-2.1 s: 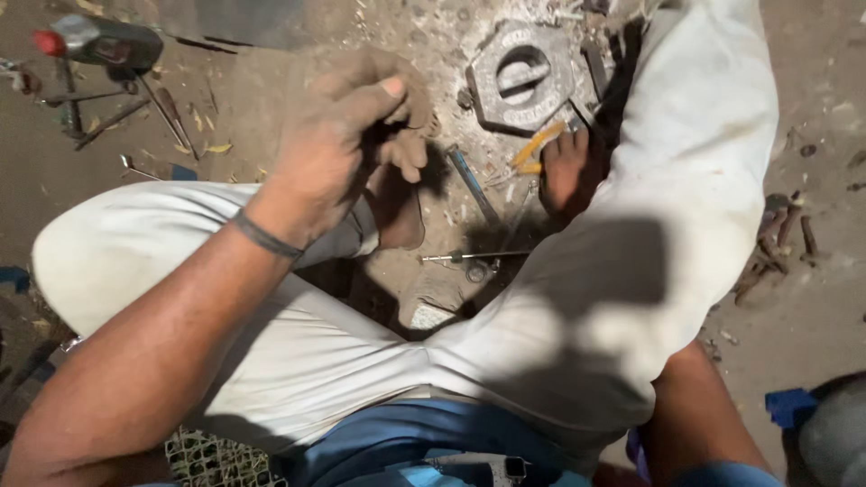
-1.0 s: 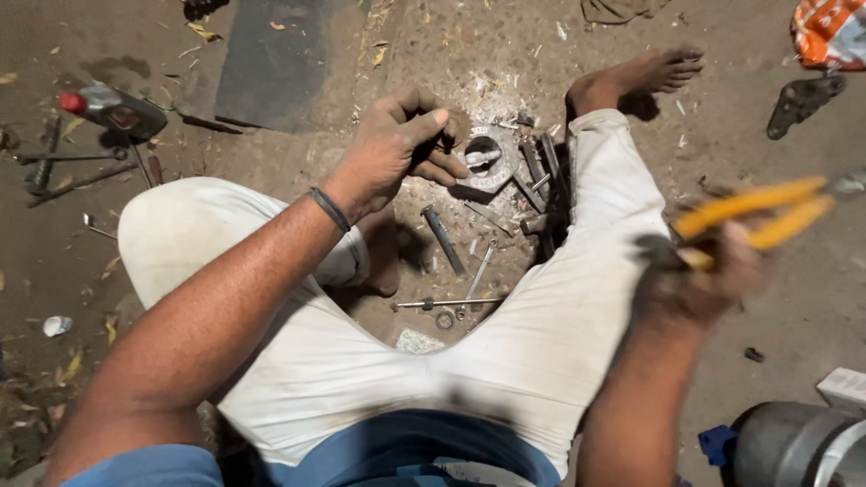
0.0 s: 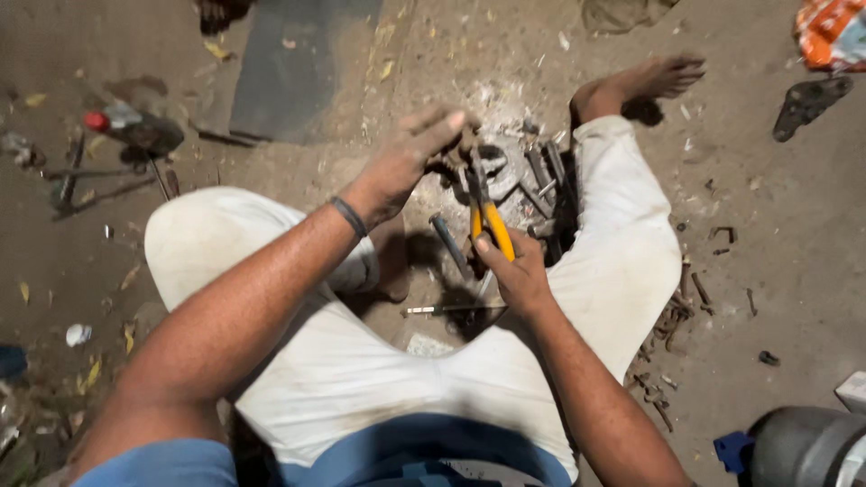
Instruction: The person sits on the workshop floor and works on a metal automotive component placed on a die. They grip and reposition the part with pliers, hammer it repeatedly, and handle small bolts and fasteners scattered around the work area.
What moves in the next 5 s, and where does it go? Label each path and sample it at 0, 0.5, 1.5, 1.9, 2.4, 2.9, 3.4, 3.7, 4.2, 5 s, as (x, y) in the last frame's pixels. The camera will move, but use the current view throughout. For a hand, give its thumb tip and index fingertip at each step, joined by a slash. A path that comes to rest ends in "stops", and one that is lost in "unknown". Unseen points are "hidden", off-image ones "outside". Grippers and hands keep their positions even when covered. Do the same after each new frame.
yellow-handled pliers: (484, 211) (465, 214) (459, 224) (466, 223) (474, 219) (480, 217) (489, 210) (490, 219) (480, 214) (470, 219)
small rusty round flanged metal part: (467, 138) (457, 150) (452, 146) (457, 154) (462, 146) (462, 138) (468, 140) (470, 147) (462, 160) hidden
left hand: (461, 117)/(475, 129) (465, 119)/(474, 138) (442, 129)/(475, 137) (452, 143)/(478, 142) (482, 177)/(498, 109) (485, 178)/(492, 135) (490, 172)/(492, 129) (484, 176)/(493, 135) (457, 153)/(484, 153) (461, 163)/(468, 162)
right hand: (478, 241)/(476, 249) (468, 242)/(459, 248) (475, 275)/(450, 287) (482, 266)/(477, 289) (494, 258)/(484, 285) (498, 245)/(488, 274) (478, 236)/(473, 243) (480, 235)/(486, 232) (474, 254)/(461, 244) (486, 262)/(456, 264)

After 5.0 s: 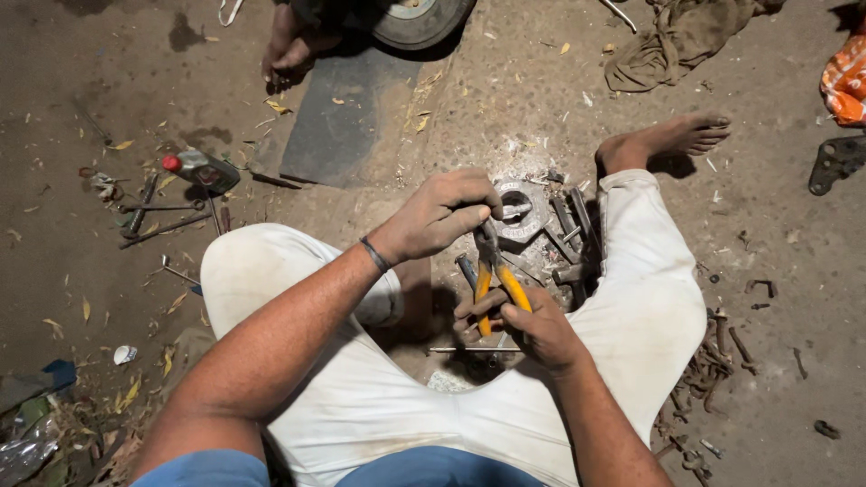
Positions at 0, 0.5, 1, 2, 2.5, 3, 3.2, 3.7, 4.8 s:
small rusty round flanged metal part: hidden hidden hidden (466, 207) (476, 222) (475, 227) (474, 226) (469, 224) (472, 217)
left hand: (484, 215)/(491, 214) (485, 217)/(494, 218) (478, 223)/(480, 224) (493, 212)/(456, 208) (490, 188)/(482, 233) (490, 194)/(490, 240) (495, 193)/(496, 233) (489, 193)/(452, 228) (480, 188)/(463, 209)
right hand: (506, 311)/(478, 310) (512, 312)/(482, 312) (494, 312)/(479, 301) (479, 305)/(482, 293) (482, 306)/(490, 300) (479, 308)/(485, 299) (478, 305)/(485, 297) (478, 301)/(485, 294) (482, 294)/(479, 277)

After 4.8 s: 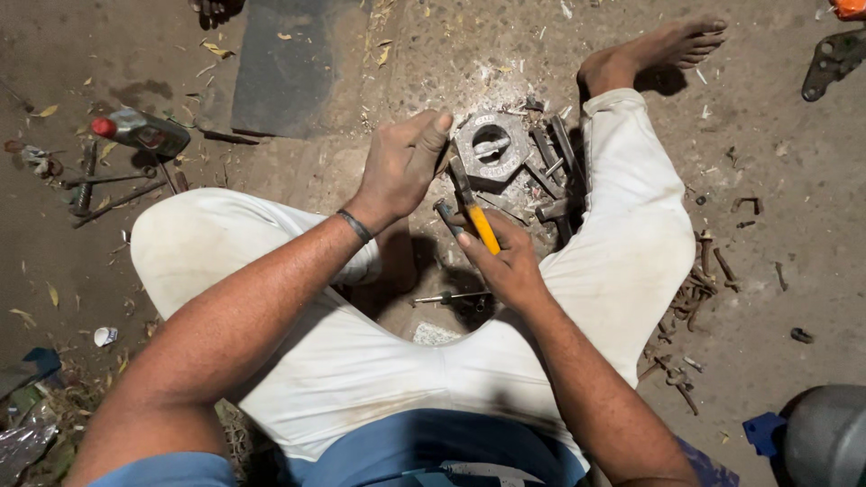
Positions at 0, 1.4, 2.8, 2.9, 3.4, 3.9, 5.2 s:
yellow-handled pliers: (471, 207) (468, 218) (502, 195) (499, 194) (430, 168) (436, 181) (433, 187)
small rusty round flanged metal part: (442, 153) (436, 161) (499, 131) (496, 131) (453, 131) (466, 157) (463, 170)
thick dark steel bolt: (448, 218) (448, 218) (448, 218) (448, 218) (448, 218) (448, 218) (468, 180)
left hand: (448, 117)/(432, 146) (428, 106)/(456, 168) (509, 228)/(511, 197) (509, 223)/(512, 197) (432, 180)/(425, 172) (428, 196)/(427, 180) (421, 195)/(429, 188)
right hand: (462, 239)/(458, 221) (463, 252)/(453, 249) (486, 226)/(491, 219) (485, 228)/(488, 212) (537, 191)/(540, 200) (594, 158)/(590, 170) (469, 206)/(469, 195)

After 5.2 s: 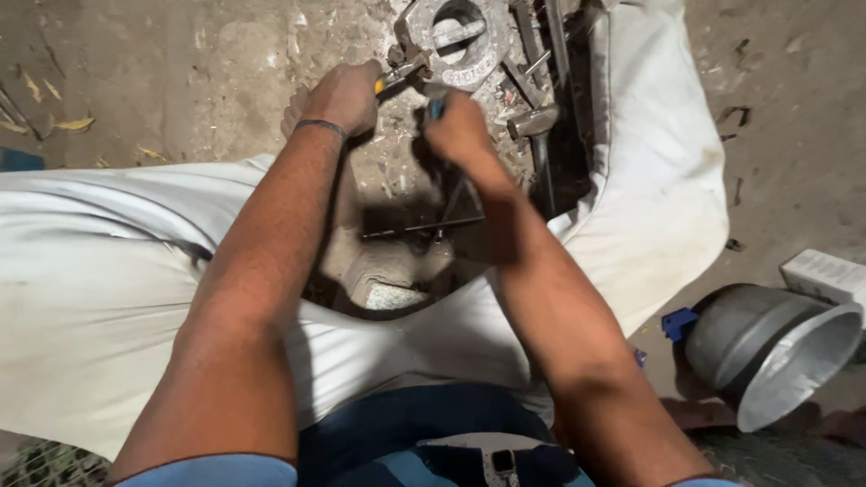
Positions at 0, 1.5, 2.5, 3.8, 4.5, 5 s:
yellow-handled pliers: (379, 85) (387, 83) (383, 83) (378, 55) stops
small rusty round flanged metal part: (419, 60) (432, 54) (429, 55) (423, 31) stops
thick dark steel bolt: (436, 108) (505, 48) (449, 67) (476, 20) (476, 13) (474, 11)
right hand: (429, 117)/(428, 99) (473, 44)/(480, 36) (445, 64)/(432, 48) (444, 20)/(449, 10) (442, 14)/(448, 8) (441, 14)/(449, 7)

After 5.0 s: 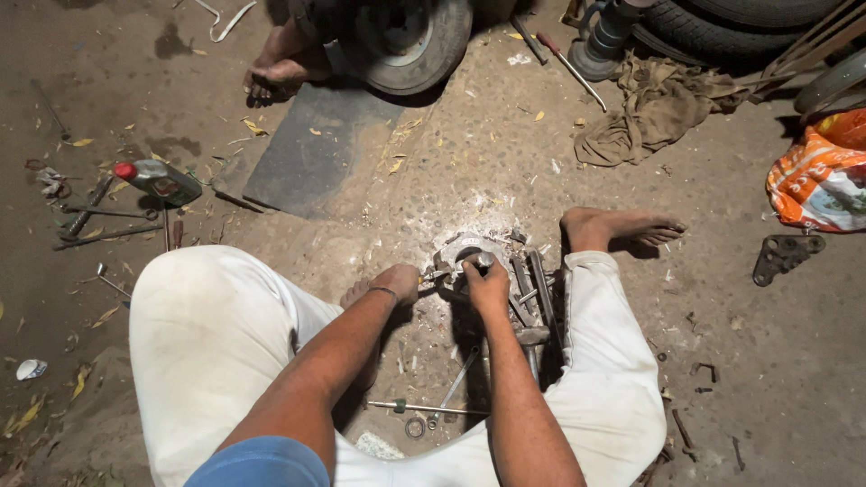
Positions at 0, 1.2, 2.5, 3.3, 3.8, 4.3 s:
yellow-handled pliers: (421, 277) (422, 278) (421, 278) (427, 290) (421, 307) (430, 346)
small rusty round flanged metal part: (453, 269) (454, 270) (454, 271) (471, 285) (477, 275) (483, 264)
thick dark steel bolt: (483, 261) (485, 263) (483, 262) (451, 365) stops
left hand: (408, 295)/(412, 290) (407, 294)/(412, 289) (408, 294)/(412, 289) (428, 314)/(428, 306) (428, 324)/(428, 324) (431, 322)/(427, 326)
right hand: (465, 262)/(471, 260) (466, 263)/(471, 261) (464, 261)/(470, 259) (477, 292)/(480, 265) (474, 271)/(476, 269) (484, 258)/(468, 268)

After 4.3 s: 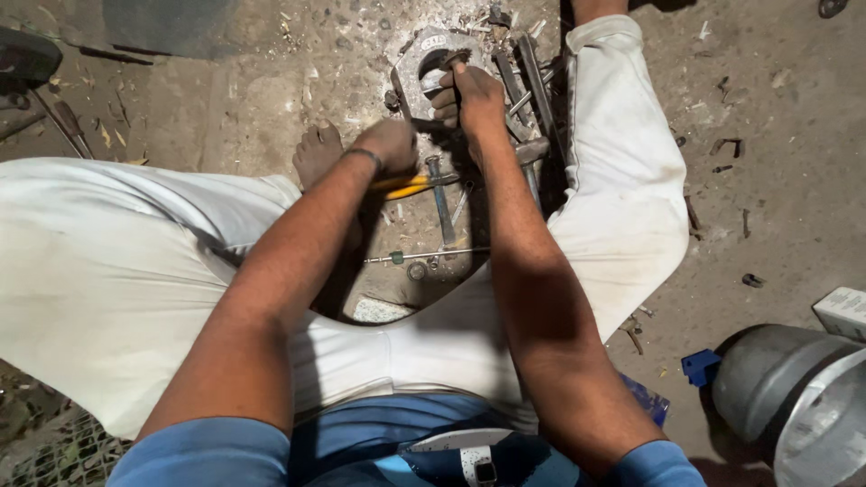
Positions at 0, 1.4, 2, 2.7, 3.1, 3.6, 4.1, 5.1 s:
yellow-handled pliers: (413, 184) (413, 184) (403, 171) (403, 126) (433, 70) (404, 125) (393, 132) (391, 141)
small rusty round flanged metal part: (456, 60) (427, 73) outside outside outside outside (347, 51) (355, 57)
left hand: (409, 153)/(405, 158) (423, 65)/(426, 54) outside outside outside/(317, 7) outside/(334, 23) (374, 5)/(336, 33) (375, 21)/(368, 52)
right hand: (456, 50)/(436, 71) (423, 80)/(411, 100) (402, 168)/(425, 170) (404, 132)/(413, 145) (440, 109)/(435, 114) (398, 161)/(385, 145) (393, 161)/(396, 143) (386, 166)/(393, 144)

